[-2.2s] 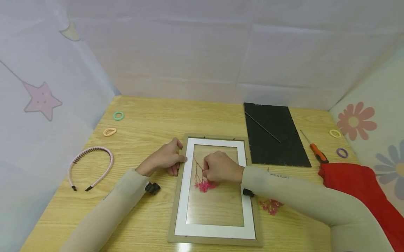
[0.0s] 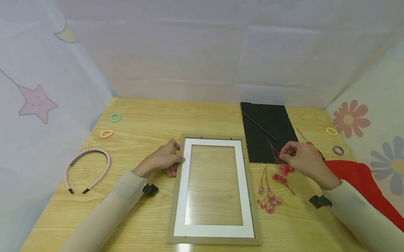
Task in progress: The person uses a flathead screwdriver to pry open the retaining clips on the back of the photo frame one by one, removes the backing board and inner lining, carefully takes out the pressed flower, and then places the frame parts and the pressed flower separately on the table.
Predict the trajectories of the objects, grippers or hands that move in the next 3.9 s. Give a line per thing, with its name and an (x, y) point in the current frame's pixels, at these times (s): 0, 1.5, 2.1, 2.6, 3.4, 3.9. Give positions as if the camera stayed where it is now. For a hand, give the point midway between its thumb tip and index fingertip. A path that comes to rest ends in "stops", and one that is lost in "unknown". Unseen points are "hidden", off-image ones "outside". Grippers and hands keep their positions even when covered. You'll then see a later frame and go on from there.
bright pink pressed flower sprig: (282, 162) (302, 191) stops
white rectangular mat liner: (214, 187) (214, 187) (214, 187) (215, 187) (182, 115) (147, 114)
left hand: (177, 155) (176, 161) (172, 188) stops
right hand: (276, 157) (234, 211) (221, 236) (221, 235) (185, 157) (146, 145)

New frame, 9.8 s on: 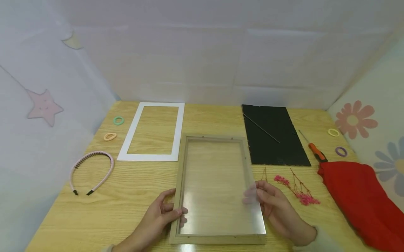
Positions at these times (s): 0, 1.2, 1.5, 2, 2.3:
clear plastic sheet: (219, 185) (249, 154) (259, 107) (211, 90) (196, 100)
left hand: (174, 200) (174, 195) (175, 178) stops
right hand: (249, 188) (272, 161) (277, 127) (236, 103) (215, 107)

